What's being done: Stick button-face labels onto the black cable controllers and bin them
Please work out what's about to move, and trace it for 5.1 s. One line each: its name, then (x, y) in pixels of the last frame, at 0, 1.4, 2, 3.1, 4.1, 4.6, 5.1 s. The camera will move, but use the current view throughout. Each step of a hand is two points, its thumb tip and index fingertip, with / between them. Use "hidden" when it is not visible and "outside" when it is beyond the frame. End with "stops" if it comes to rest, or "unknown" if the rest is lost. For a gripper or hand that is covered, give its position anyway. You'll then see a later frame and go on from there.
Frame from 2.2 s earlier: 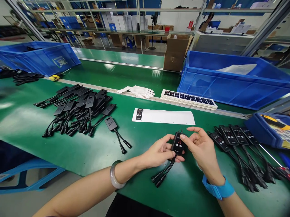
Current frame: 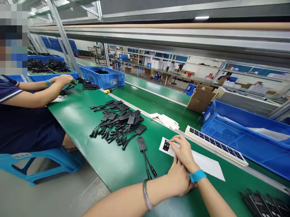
black cable controller: (142, 145) (203, 184) (208, 190) (208, 191) (208, 177) outside hidden
black button-face label: (166, 145) (213, 187) (210, 189) (209, 190) (209, 175) hidden hidden
left hand: (200, 186)/(198, 167) (215, 203)/(208, 176) (218, 205)/(215, 183) (215, 196)/(211, 185) (207, 175)/(203, 166) (201, 193)/(207, 187) (196, 196)/(205, 191)
right hand: (172, 141)/(171, 142) (218, 184)/(218, 184) (214, 184)/(215, 184) (211, 182)/(211, 178) (209, 183)/(209, 167) outside (216, 177)/(214, 158)

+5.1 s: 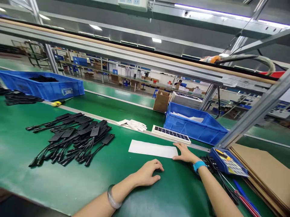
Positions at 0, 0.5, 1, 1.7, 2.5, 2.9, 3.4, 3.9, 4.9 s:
white label backing strip: (154, 149) (176, 116) (186, 105) hidden hidden hidden hidden hidden hidden
sheet of black button labels: (171, 133) (171, 133) (171, 133) (166, 129) (161, 188) (147, 200) (163, 216) (167, 216) (168, 210)
left hand: (159, 180)/(165, 173) (159, 179)/(165, 173) (159, 179)/(165, 173) (161, 170)/(165, 167) (138, 172)/(143, 161) (128, 204)/(132, 204) (123, 205)/(123, 213) (127, 211)/(124, 213) (128, 206)/(126, 207)
right hand: (174, 160)/(172, 146) (188, 122)/(185, 128) (199, 108)/(195, 112) (171, 131)/(171, 132) (152, 192)/(150, 181) (146, 202)/(139, 202) outside (140, 212)/outside (142, 205)/(142, 215)

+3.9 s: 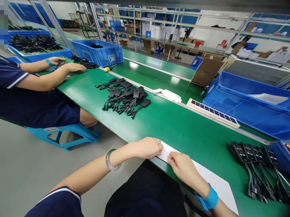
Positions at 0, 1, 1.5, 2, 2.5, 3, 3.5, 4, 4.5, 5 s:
sheet of black button labels: (197, 169) (198, 167) (197, 166) (195, 162) (190, 156) (190, 155) (186, 147) stops
left hand: (161, 153)/(159, 153) (162, 150)/(160, 151) (165, 150)/(164, 150) (168, 151)/(165, 150) (179, 156)/(176, 153) (184, 157)/(180, 152) (193, 158)/(189, 154) (196, 159)/(194, 156) (206, 167)/(202, 162) (208, 169)/(202, 163)
right hand: (171, 158)/(170, 164) (172, 155)/(171, 160) (172, 152)/(171, 158) (182, 159)/(182, 165) (185, 160)/(185, 165) (196, 161)/(197, 167) (203, 161)/(203, 167) (210, 171)/(213, 177) (212, 171)/(214, 176) (218, 171)/(216, 175)

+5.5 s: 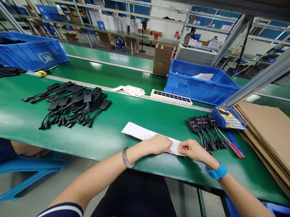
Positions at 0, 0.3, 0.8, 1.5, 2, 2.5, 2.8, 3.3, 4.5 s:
sheet of black button labels: (154, 137) (152, 138) (154, 139) (157, 140) (157, 140) (157, 137) (157, 119) (157, 112) (149, 104)
black cable controller: (105, 105) (105, 105) (105, 105) (105, 105) (105, 105) (105, 105) (105, 105) (105, 105) (158, 123)
black button-face label: hidden hidden hidden hidden hidden hidden (181, 123) hidden (171, 116)
black button-face label: hidden hidden hidden hidden hidden hidden (175, 122) (172, 111) (162, 102)
left hand: (172, 154)/(167, 148) (173, 145)/(169, 142) (162, 145)/(162, 145) (152, 137)/(150, 139) (135, 137)/(133, 138) (133, 133)/(135, 128) (129, 118)/(125, 96) (129, 111)/(126, 103) (162, 126)/(159, 119)
right hand: (179, 151)/(181, 155) (181, 143)/(182, 148) (180, 144)/(181, 147) (180, 143)/(180, 149) (181, 146)/(181, 149) (181, 140)/(180, 141) (185, 118)/(185, 118) unknown

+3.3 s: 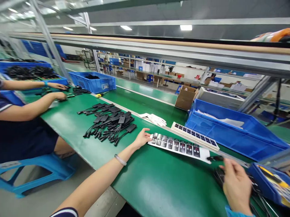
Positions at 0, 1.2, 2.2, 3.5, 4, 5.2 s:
sheet of black button labels: (178, 147) (172, 137) (172, 137) (172, 137) (172, 137) (171, 140)
black cable controller: (130, 128) (180, 163) (185, 171) (182, 169) (180, 166) hidden
black button-face label: hidden (196, 159) (187, 169) (183, 166) (181, 163) hidden
black button-face label: (196, 151) (187, 139) stops
left hand: (151, 139)/(150, 130) (186, 168)/(182, 158) (188, 178)/(187, 164) (182, 164)/(183, 164) (184, 163)/(181, 162) (170, 155)/(170, 146)

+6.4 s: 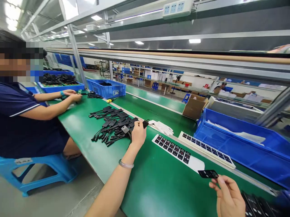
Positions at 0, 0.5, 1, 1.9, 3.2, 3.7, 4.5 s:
black cable controller: (143, 125) (184, 168) (193, 183) (194, 185) (189, 180) (237, 189) hidden
black button-face label: (208, 174) (207, 173) (199, 174) (199, 175) (192, 172) (237, 182) hidden
left hand: (144, 128)/(141, 119) (190, 172)/(186, 168) (196, 198)/(195, 179) (197, 196)/(197, 180) (193, 178)/(191, 176) (180, 169)/(181, 156) (177, 173)/(177, 162)
right hand: (219, 177)/(218, 177) (215, 177)/(214, 180) (201, 177)/(203, 180) (200, 178)/(202, 182) (191, 179)/(189, 167) (232, 190)/(235, 180) (192, 157)/(192, 158)

